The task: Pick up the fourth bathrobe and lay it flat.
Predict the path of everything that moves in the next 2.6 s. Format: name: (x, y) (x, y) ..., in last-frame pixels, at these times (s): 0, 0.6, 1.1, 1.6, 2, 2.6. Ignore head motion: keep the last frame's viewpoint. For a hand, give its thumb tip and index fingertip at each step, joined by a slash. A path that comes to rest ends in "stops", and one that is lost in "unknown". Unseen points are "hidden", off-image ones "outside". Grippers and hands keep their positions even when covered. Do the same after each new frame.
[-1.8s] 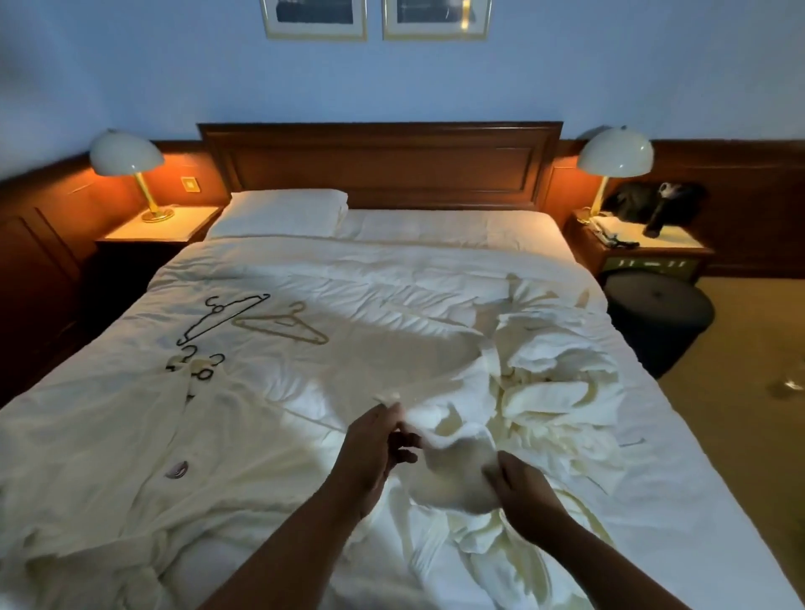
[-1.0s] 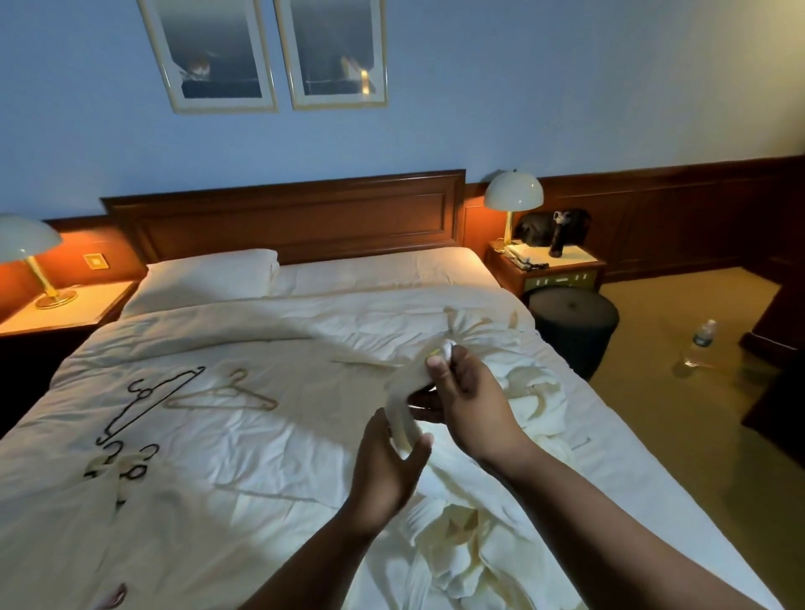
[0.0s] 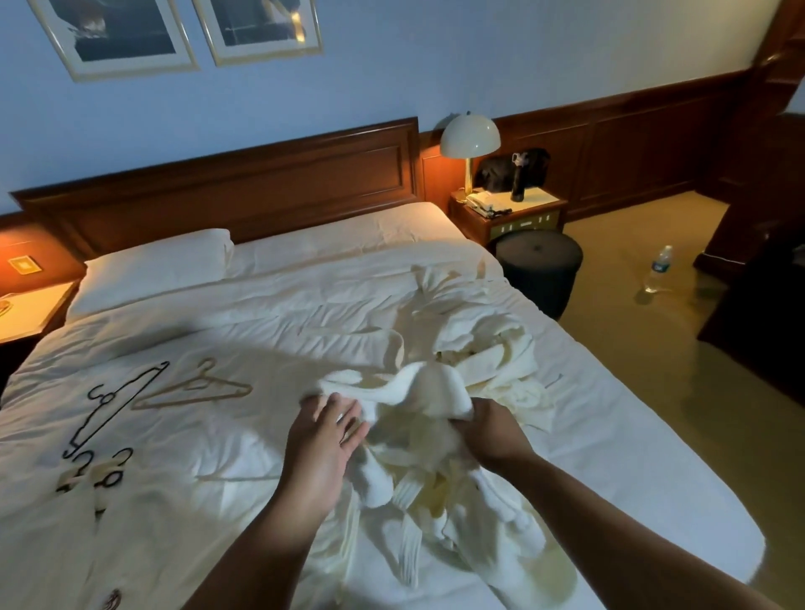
white bathrobe with round logo: (447, 459) (467, 487) (471, 497) (502, 108) outside outside
left hand: (338, 397)/(344, 393) (416, 488)/(425, 476) outside/(426, 571) outside unknown
right hand: (449, 416)/(454, 425) (456, 478)/(465, 464) (559, 544)/(552, 530) outside unknown

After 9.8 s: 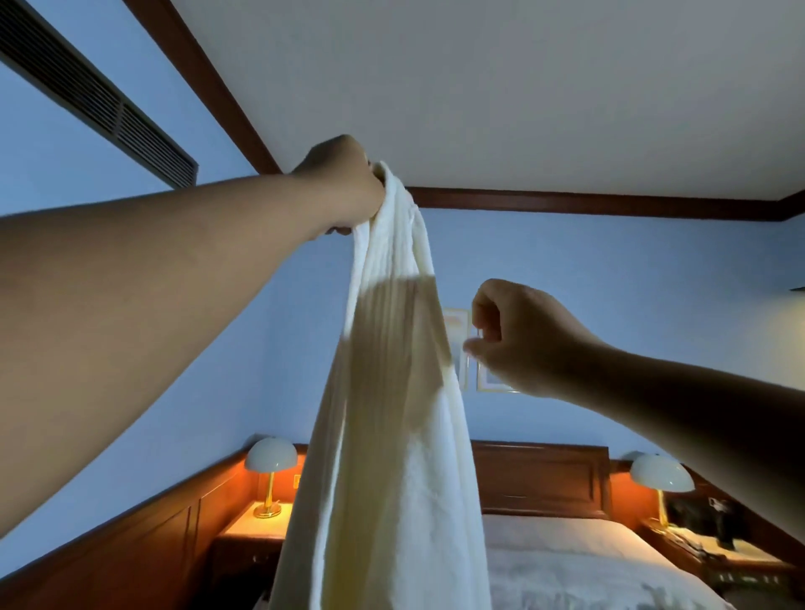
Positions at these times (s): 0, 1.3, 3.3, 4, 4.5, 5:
white bathrobe with round logo: (390, 440) (352, 440) (308, 435) (363, 486) outside outside
left hand: (372, 189)/(360, 195) (250, 250)/(268, 254) (325, 220)/(315, 200) (306, 269)/(356, 259) outside/(404, 590) outside
right hand: (468, 335)/(480, 328) (455, 339)/(456, 360) (429, 305)/(442, 345) (303, 366)/(354, 373) (446, 496)/(461, 512) outside

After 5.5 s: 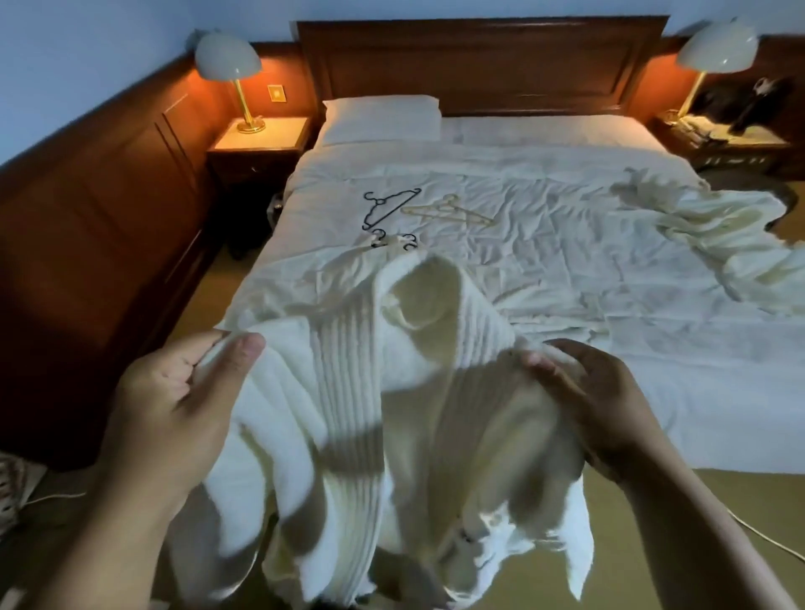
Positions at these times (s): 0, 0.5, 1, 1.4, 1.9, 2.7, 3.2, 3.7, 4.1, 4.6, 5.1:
white bathrobe with round logo: (396, 440) (428, 444) (463, 469) (465, 493) (459, 453) (496, 471) (453, 475) (444, 428) (465, 352) (429, 193) (414, 286)
left hand: (260, 334)/(261, 362) (331, 382)/(337, 363) (450, 373)/(420, 413) (435, 432)/(382, 394) (375, 345)/(376, 341) (441, 425)/(443, 414) (396, 383)/(400, 358) (390, 335)/(344, 358) (402, 240)/(339, 263) (374, 9)/(355, 3) (407, 323)/(403, 313)
right hand: (520, 354)/(523, 370) (508, 375)/(519, 402) (487, 432)/(490, 409) (550, 417)/(543, 444) (523, 395)/(528, 397) (572, 384)/(561, 372) (544, 436)/(532, 438) (553, 336)/(556, 355) (582, 238)/(582, 261) (493, 3)/(513, 23) (473, 323)/(492, 309)

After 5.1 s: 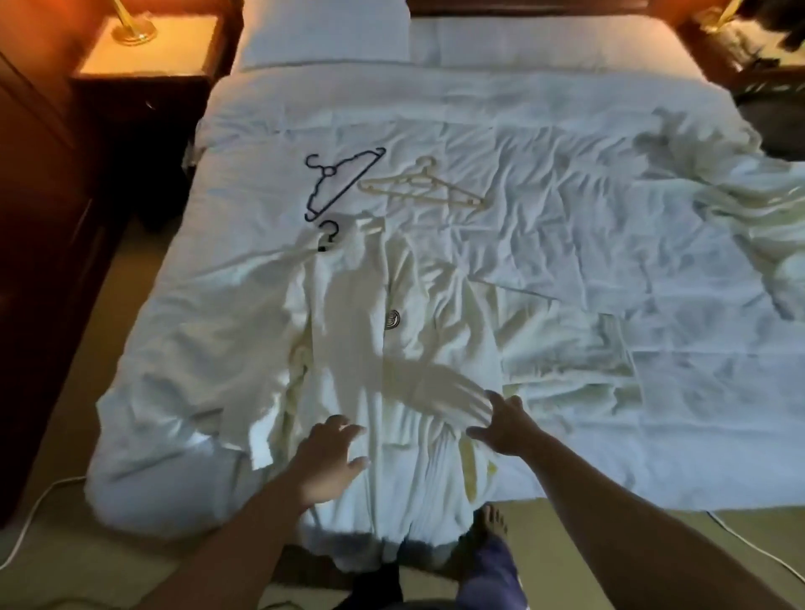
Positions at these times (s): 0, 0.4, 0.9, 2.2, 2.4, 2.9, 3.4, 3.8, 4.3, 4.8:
white bathrobe with round logo: (377, 377) (408, 363) (441, 348) (432, 444) (470, 448) (457, 401) (407, 395) (397, 391) (431, 394) (433, 390)
left hand: (368, 456)/(363, 423) (396, 457)/(387, 438) (447, 461)/(434, 444) (471, 571)/(461, 561) (510, 536)/(500, 524) (529, 501)/(527, 498) (398, 525)/(402, 517) (359, 538)/(363, 529) (437, 488)/(430, 466) (390, 427)/(395, 452)
right hand: (467, 432)/(492, 393) (496, 404)/(492, 404) (613, 276)/(613, 279) (553, 550)/(555, 553) (687, 527)/(666, 505) (709, 324)/(738, 315) (477, 469)/(491, 480) (476, 462)/(476, 481) (556, 464)/(563, 488) (561, 463)/(571, 485)

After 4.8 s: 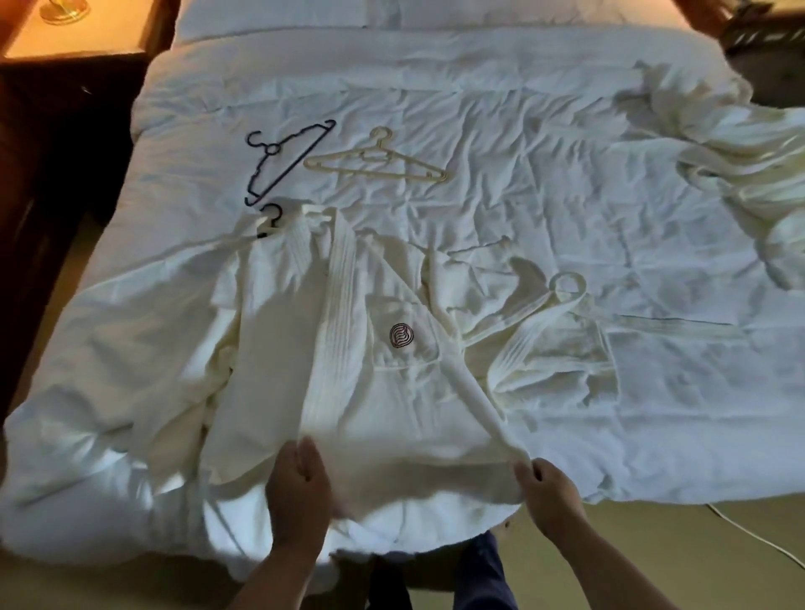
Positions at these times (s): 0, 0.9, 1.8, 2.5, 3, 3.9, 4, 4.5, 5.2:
white bathrobe with round logo: (358, 390) (351, 394) (376, 344) (361, 377) (369, 389) (369, 389) (369, 389) (343, 391) (320, 385)
left hand: (304, 438)/(312, 467) (363, 453)/(353, 462) (511, 339)/(506, 343) (475, 346)/(463, 353) (360, 391)/(363, 397) (163, 542)/(152, 535) (167, 518)/(143, 512) (79, 428)/(93, 423) outside/(9, 424)
right hand: (519, 467)/(530, 493) (507, 432)/(513, 411) (613, 356)/(612, 357) (637, 341)/(634, 367) (552, 370)/(565, 354) (298, 502)/(294, 500) (291, 505)/(286, 501) (219, 487)/(214, 480) (211, 460)/(229, 440)

